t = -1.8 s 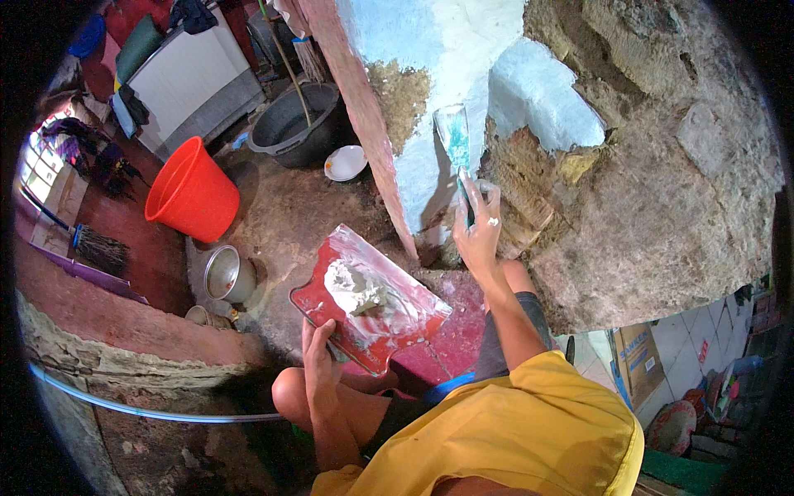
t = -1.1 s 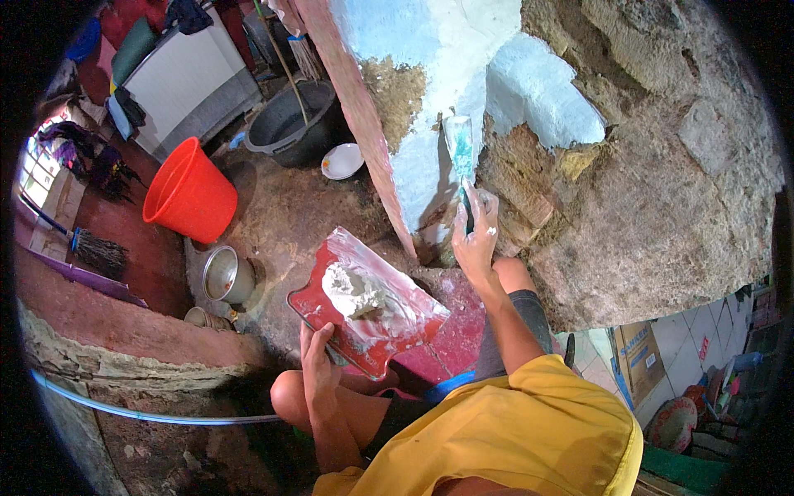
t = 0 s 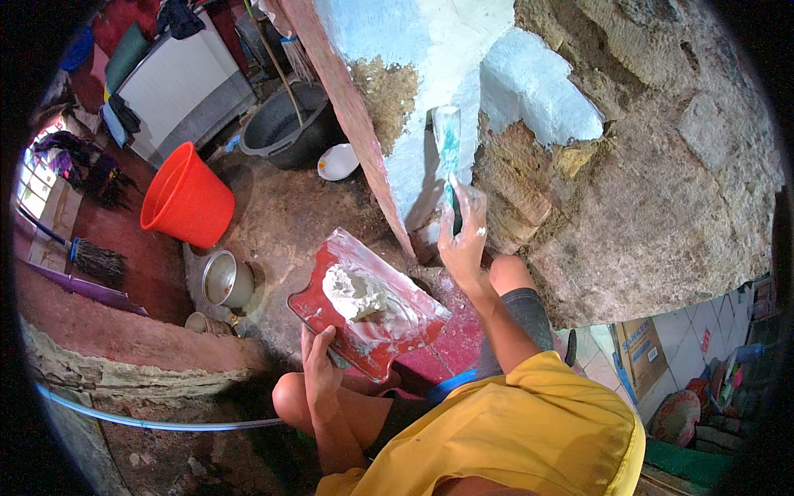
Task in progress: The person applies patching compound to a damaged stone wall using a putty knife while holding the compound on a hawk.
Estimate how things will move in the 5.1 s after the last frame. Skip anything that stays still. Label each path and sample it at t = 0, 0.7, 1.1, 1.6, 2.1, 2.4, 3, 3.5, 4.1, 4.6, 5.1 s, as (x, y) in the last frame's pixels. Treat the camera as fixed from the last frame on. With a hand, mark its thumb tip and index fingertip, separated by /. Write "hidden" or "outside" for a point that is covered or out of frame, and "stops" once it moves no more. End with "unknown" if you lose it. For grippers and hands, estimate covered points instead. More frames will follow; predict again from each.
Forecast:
teal-handled putty knife: (448, 156) (445, 140) (443, 189) (449, 258) (468, 277) (502, 264) (440, 278) (454, 275) (497, 285) (478, 295) (499, 217)
red hawk with patching compound: (367, 305) (367, 304) (361, 305) (373, 308) (364, 324) (355, 306) (378, 322) (368, 322) (360, 300) (370, 300) (386, 310)
left hand: (330, 327)/(321, 301) (330, 328)/(321, 302) (326, 328)/(315, 303) (322, 333)/(322, 309) (324, 341)/(310, 312) (321, 333)/(309, 304) (321, 336)/(326, 308) (316, 336)/(322, 308) (327, 331)/(316, 304) (344, 337)/(333, 307) (346, 331)/(338, 304)
right hand: (451, 206)/(454, 178) (446, 193)/(451, 165) (451, 232)/(455, 209) (479, 282)/(467, 264) (518, 280)/(489, 274) (541, 281)/(527, 261) (488, 289)/(469, 283) (492, 290)/(475, 286) (531, 309)/(524, 286) (512, 318)/(505, 298) (527, 270)/(523, 238)

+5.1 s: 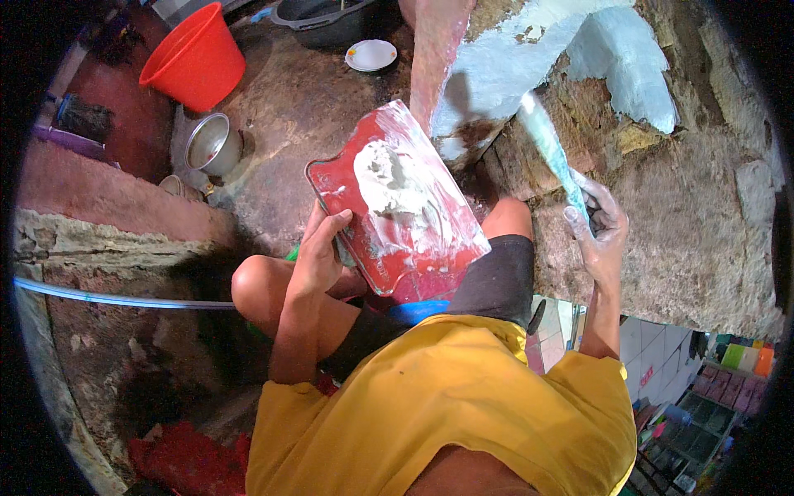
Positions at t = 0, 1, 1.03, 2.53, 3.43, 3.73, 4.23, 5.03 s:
teal-handled putty knife: (552, 151) (571, 122) (571, 116) (580, 18) (574, 36) (576, 50) (576, 41) (565, 37)
right hand: (561, 214)/(567, 182) (600, 153)/(599, 130) (602, 145)/(600, 125) (628, 8)/(633, 5) (617, 32)/(627, 34) (620, 42)/(629, 44) (618, 36)/(629, 39) (606, 33)/(616, 33)

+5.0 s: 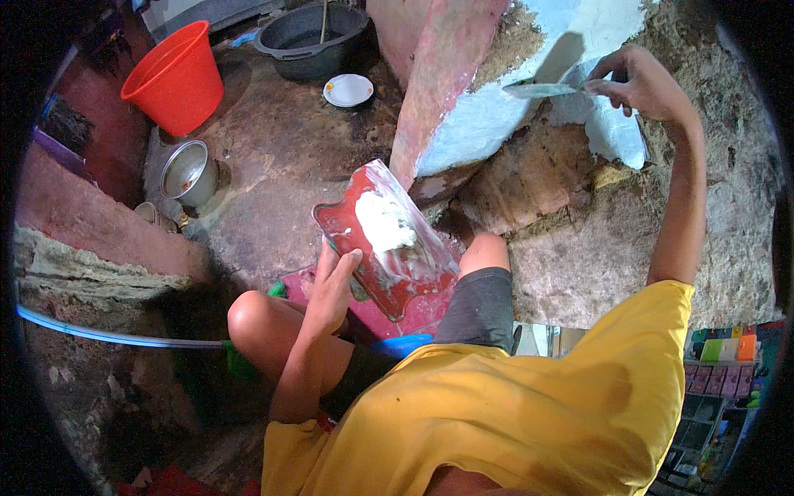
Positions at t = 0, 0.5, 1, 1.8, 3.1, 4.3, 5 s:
teal-handled putty knife: (555, 89) (557, 90) (559, 89) (558, 92) (587, 83) (470, 233) (456, 217)
red hawk with patching compound: (386, 239) (385, 239) (387, 240) (386, 240) (385, 239) (392, 255) (385, 274)
left hand: (356, 252)/(350, 223) (357, 252)/(349, 221) (357, 252)/(349, 221) (358, 252)/(350, 221) (357, 253)/(350, 220) (327, 254)/(338, 228) (320, 264)/(335, 231)
right hand: (592, 87)/(599, 85) (596, 85)/(603, 87) (599, 85)/(608, 89) (596, 90)/(605, 92) (628, 76)/(633, 75) (505, 225)/(494, 229) (496, 210)/(486, 217)

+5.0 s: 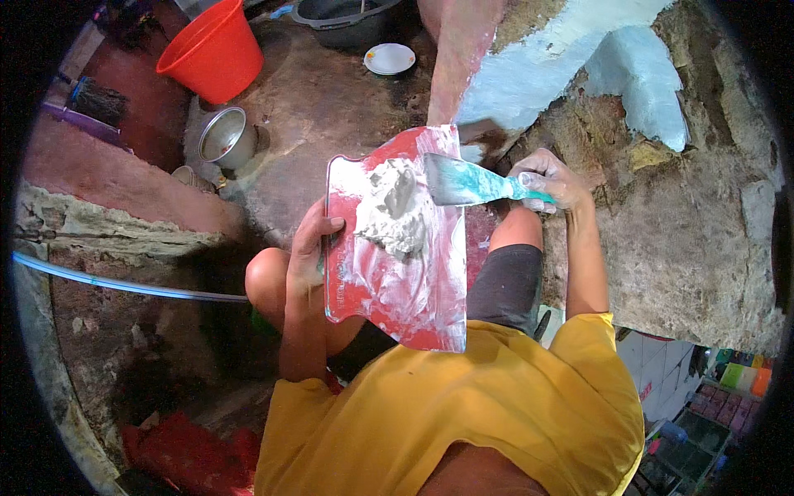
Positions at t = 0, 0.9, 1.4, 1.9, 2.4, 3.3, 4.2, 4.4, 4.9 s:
teal-handled putty knife: (481, 185) (537, 177) (498, 220) (480, 192) (583, 133) (524, 113) (529, 101) stops
red hawk with patching compound: (398, 236) (382, 184) (379, 169) (406, 193) (415, 202) (304, 187) (304, 191) (307, 190) (310, 189)
left hand: (332, 220)/(352, 189) (327, 205)/(325, 172) (345, 204)/(332, 168) (364, 228)/(359, 189) (372, 213)/(368, 183) (262, 214)/(255, 192) (262, 219)/(254, 193) (265, 217)/(256, 190) (268, 214)/(260, 191)
right hand: (523, 180)/(514, 188) (559, 216)/(556, 201) (527, 259)/(527, 237) (510, 235)/(509, 210) (587, 189)/(598, 160) (504, 134)/(527, 117) (500, 124)/(530, 107) (501, 126)/(529, 105) (508, 132)/(535, 110)

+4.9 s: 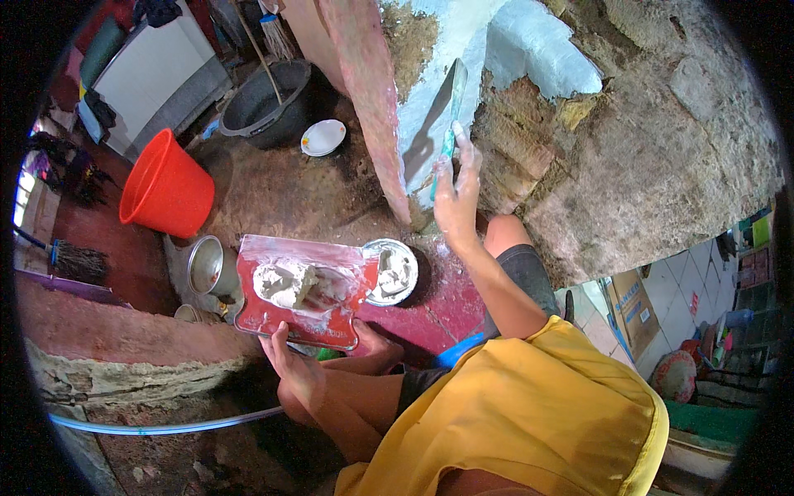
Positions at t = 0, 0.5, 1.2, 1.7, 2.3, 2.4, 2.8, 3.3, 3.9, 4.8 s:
teal-handled putty knife: (452, 122) (450, 125) (438, 140) (439, 137) (445, 132) (449, 125) (423, 176) (443, 230) (496, 211) (445, 258)
red hawk with patching compound: (305, 290) (307, 290) (308, 289) (311, 287) (310, 289) (310, 289) (307, 288) (373, 293) (357, 268) (373, 270)
left hand: (279, 326)/(263, 308) (279, 325)/(267, 308) (285, 324)/(266, 305) (283, 323)/(270, 306) (285, 322)/(268, 305) (286, 322)/(269, 305) (281, 321)/(271, 306) (322, 316)/(317, 296) (328, 295)/(311, 269) (353, 290)/(339, 265)
right hand: (448, 163)/(460, 131) (447, 166)/(458, 134) (429, 176)/(442, 148) (427, 173)/(445, 144) (431, 171)/(452, 142) (432, 164)/(451, 136) (421, 228)/(429, 194) (474, 245)/(454, 232) (531, 226)/(514, 207) (483, 270)/(474, 254)

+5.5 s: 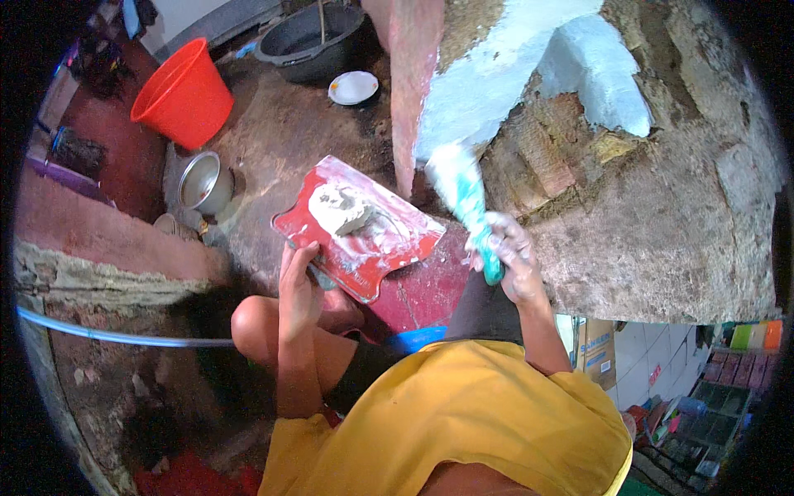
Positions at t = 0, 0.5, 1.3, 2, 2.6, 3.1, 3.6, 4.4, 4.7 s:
teal-handled putty knife: (470, 208) (508, 137) (510, 119) (493, 127) (525, 113) (553, 100) (548, 59) (561, 29) (572, 35)
red hawk with patching compound: (357, 228) (330, 232) (320, 234) (320, 229) (318, 224) (328, 220) (327, 223) (329, 218) (323, 221)
left hand: (314, 248)/(315, 230) (288, 257)/(283, 235) (286, 263)/(273, 238) (283, 254)/(272, 232) (285, 251)/(271, 229) (291, 242)/(283, 220) stops
right hand: (493, 240)/(483, 216) (497, 171)/(510, 146) (491, 154)/(509, 131) (483, 169)/(493, 145) (519, 149)/(539, 128) (631, 107)/(608, 80) (603, 45)/(613, 56) (631, 13)/(620, 4) (638, 32)/(618, 24)

